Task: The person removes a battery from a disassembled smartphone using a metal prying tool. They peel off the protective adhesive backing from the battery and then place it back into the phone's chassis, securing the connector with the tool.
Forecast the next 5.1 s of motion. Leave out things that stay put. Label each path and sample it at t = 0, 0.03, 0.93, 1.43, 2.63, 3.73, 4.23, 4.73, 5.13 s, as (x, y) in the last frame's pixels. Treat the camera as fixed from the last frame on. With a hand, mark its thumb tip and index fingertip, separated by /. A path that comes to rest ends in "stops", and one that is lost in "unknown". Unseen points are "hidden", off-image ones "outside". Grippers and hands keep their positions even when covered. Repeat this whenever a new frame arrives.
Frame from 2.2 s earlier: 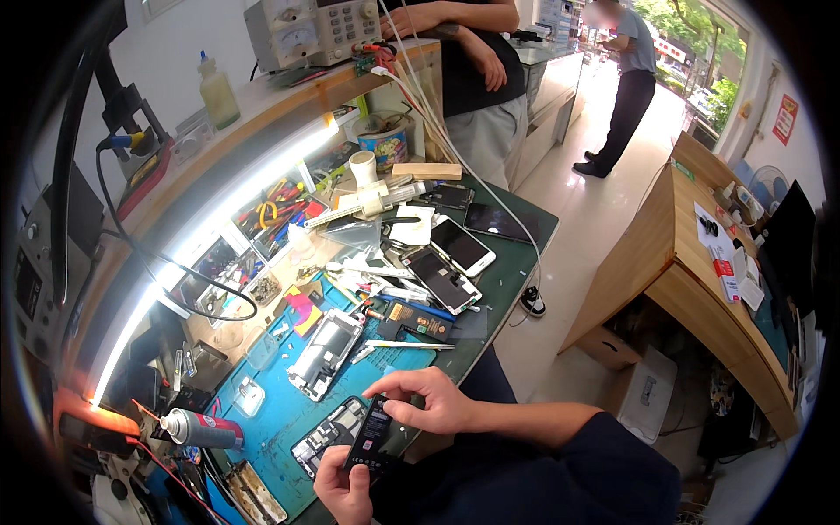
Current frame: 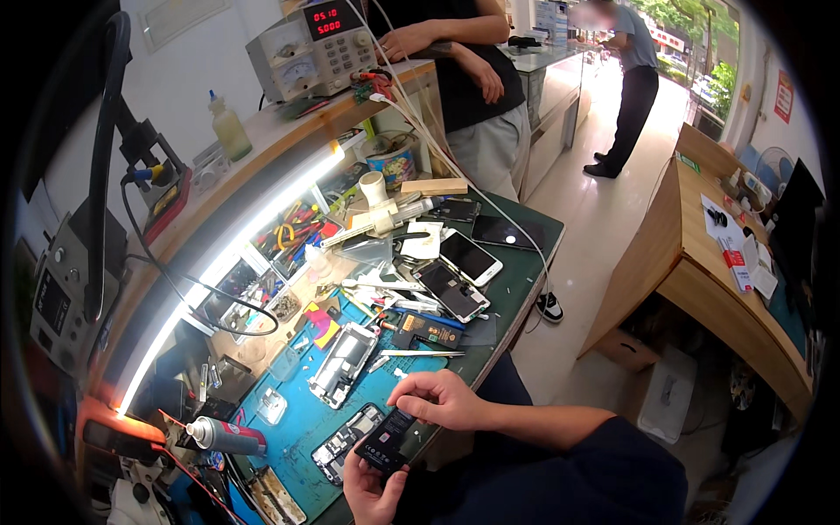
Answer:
black L-shaped phone battery: (387, 440) (386, 439) (385, 466) (394, 437) (400, 468) (444, 423) (441, 423) stops
left hand: (399, 471)/(359, 436) (398, 470)/(359, 436) (374, 476)/(380, 454) (396, 489)/(371, 433) (386, 495)/(390, 470) (378, 481)/(342, 438) (379, 478)/(348, 436) (378, 480)/(358, 437) (375, 473)/(362, 432)
right hand: (399, 403)/(388, 403) (399, 403)/(388, 403) (411, 461)/(395, 455) (406, 455)/(390, 437) (432, 464)/(399, 439) (465, 427)/(433, 391) (462, 428)/(430, 390) (459, 430)/(428, 393) (459, 433)/(430, 397)

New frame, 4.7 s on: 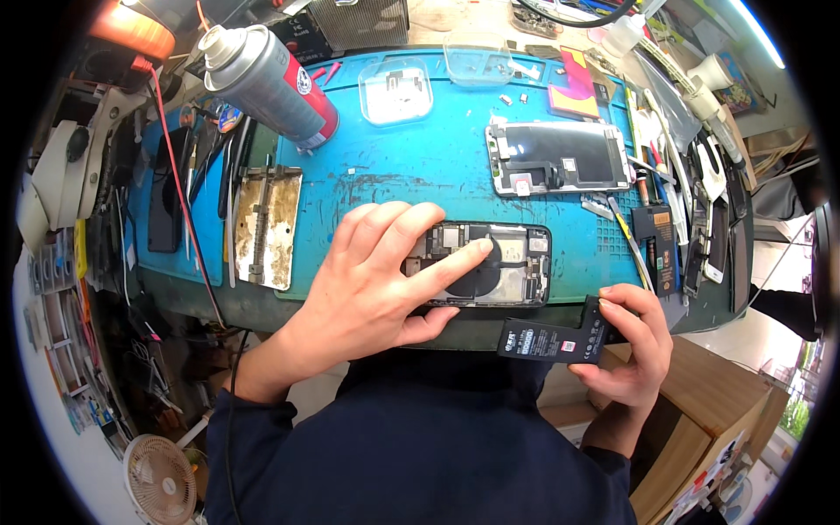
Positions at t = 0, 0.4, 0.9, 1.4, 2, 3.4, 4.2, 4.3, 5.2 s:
black L-shaped phone battery: (560, 341) (560, 346) (553, 346) (508, 373) (491, 340) (484, 342) (480, 290) stops
left hand: (426, 309)/(476, 251) (434, 303)/(493, 256) (456, 320)/(463, 244) (463, 411)/(467, 374) (462, 376)/(466, 324) (444, 359)/(457, 329) (438, 322)/(447, 277) (439, 322)/(448, 276) (438, 315)/(447, 273)
right hand: (566, 364)/(601, 303) (565, 368)/(600, 312) (563, 368)/(599, 311) (523, 387)/(551, 336) (511, 356)/(523, 334) (539, 335)/(533, 322) (512, 313)/(527, 292) stops

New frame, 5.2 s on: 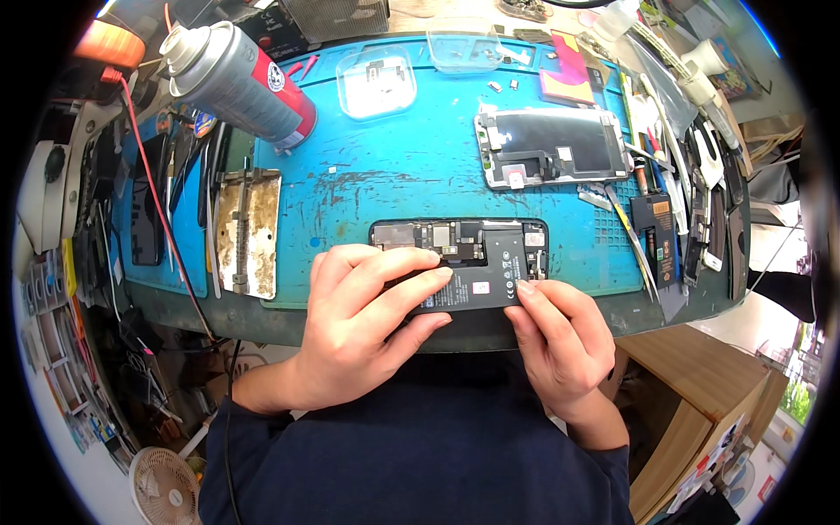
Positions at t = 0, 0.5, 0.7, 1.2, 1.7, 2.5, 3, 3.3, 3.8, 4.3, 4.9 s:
left hand: (431, 316)/(439, 273) (436, 326)/(443, 271) (455, 329)/(462, 254) (457, 318)/(471, 243) (460, 312)/(470, 258) (458, 316)/(470, 244) (459, 315)/(456, 252) (461, 315)/(456, 257) stops
right hand: (509, 306)/(524, 285) (510, 306)/(521, 287) (510, 307)/(523, 286) (510, 306)/(518, 287) (514, 302)/(519, 282) (508, 305)/(519, 284) (510, 302)/(523, 281) (512, 301)/(524, 278) (515, 298)/(525, 280) (518, 297)/(526, 280) (538, 295)/(546, 275)

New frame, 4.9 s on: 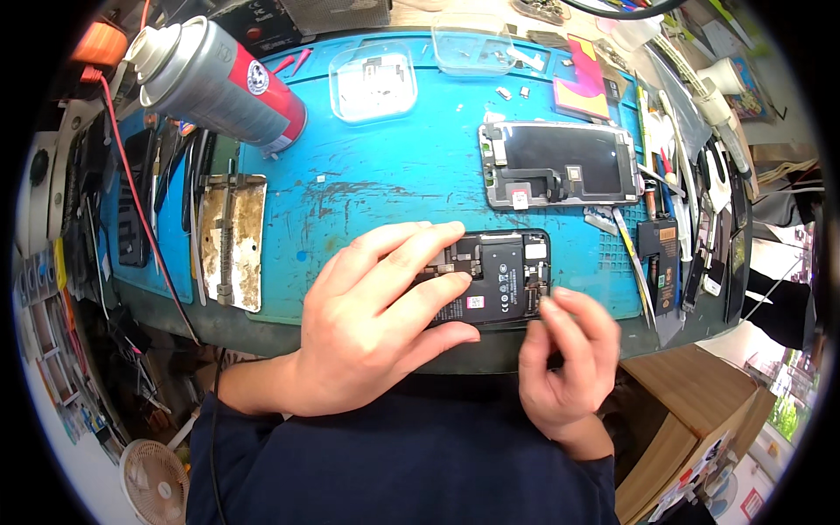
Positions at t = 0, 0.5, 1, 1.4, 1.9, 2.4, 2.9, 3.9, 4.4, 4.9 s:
black L-shaped phone battery: (472, 298) (470, 296) (474, 295) (480, 293) (491, 290) (492, 290) (478, 292) (472, 291) stops
left hand: (457, 337)/(454, 277) (455, 334)/(455, 275) (450, 332)/(454, 275) (461, 331)/(455, 277) (463, 333)/(457, 279) (464, 331)/(458, 278) (445, 326)/(453, 271) (397, 329)/(399, 275) (390, 321)/(390, 278) (395, 325)/(391, 277)
right hand: (533, 316)/(544, 299) (510, 311)/(534, 277) (516, 308)/(539, 273) (523, 309)/(536, 277) (548, 284)/(555, 273) (555, 290)/(545, 273) (537, 300)/(537, 268) (530, 301)/(540, 269) (525, 305)/(549, 288) (529, 298)/(548, 283)

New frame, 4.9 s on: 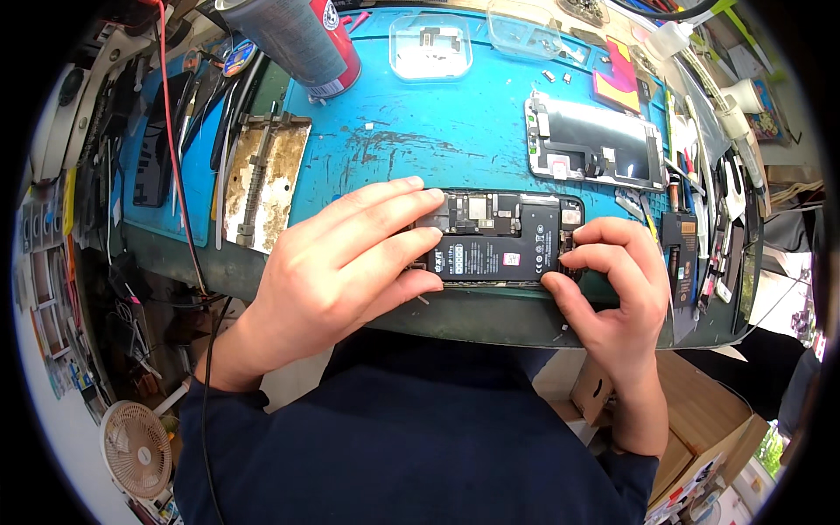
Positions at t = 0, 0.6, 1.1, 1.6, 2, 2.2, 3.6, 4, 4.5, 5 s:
metal tweezers with yellow band: (651, 222) (651, 222) (651, 222) (651, 222) (651, 222) (651, 222) (651, 222) (665, 254) (640, 321) (622, 307)
left hand: (423, 286)/(428, 231) (415, 304)/(446, 259) (422, 307)/(435, 251) (409, 301)/(459, 267) (397, 290)/(448, 260) (422, 306)/(472, 274) (461, 298)/(501, 244) (452, 297)/(503, 218) (488, 303)/(531, 234) (492, 304)/(541, 238)
right hand: (556, 275)/(579, 259) (532, 307)/(546, 253) (544, 302)/(549, 258) (545, 307)/(551, 263) (524, 330)/(533, 284) (521, 332)/(531, 283) (606, 295)/(623, 274) (661, 306)/(670, 273) (569, 307)/(588, 283) (549, 289)/(572, 269)

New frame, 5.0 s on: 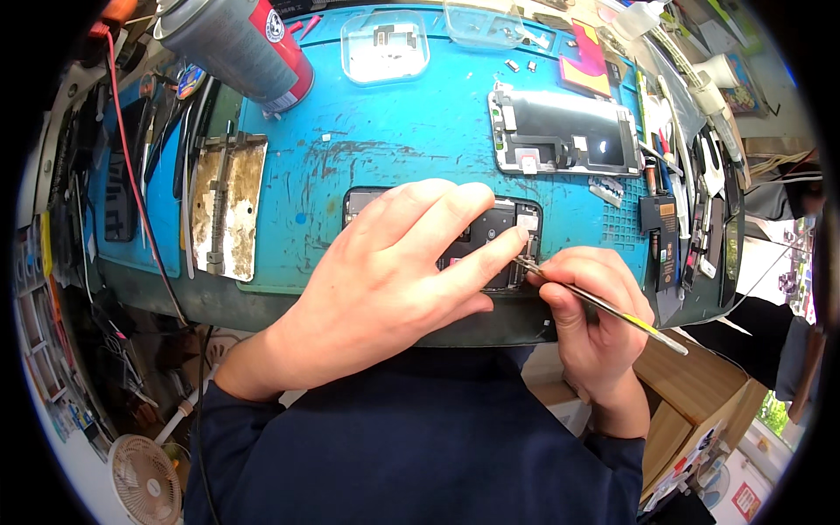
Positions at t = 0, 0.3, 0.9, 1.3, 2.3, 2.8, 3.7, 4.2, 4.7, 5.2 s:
metal tweezers with yellow band: (602, 304) (602, 294) (568, 171) (546, 157) (517, 256) (510, 273) (611, 275) (606, 277) (606, 273) (595, 247)
left hand: (470, 306)/(514, 236) (461, 298)/(526, 234) (464, 232)/(500, 202) (458, 235)/(500, 199) (450, 290)/(495, 236) (449, 290)/(493, 241) (448, 301)/(510, 242) (447, 298)/(508, 239) stops
right hand: (527, 287)/(549, 265) (527, 279)/(543, 258) (530, 221)/(534, 214) (517, 215)/(522, 208) (539, 256)/(536, 239) (537, 253)/(533, 239) (556, 277)/(557, 258) (534, 283)/(550, 257) (528, 283)/(545, 254) (521, 269)/(543, 244)

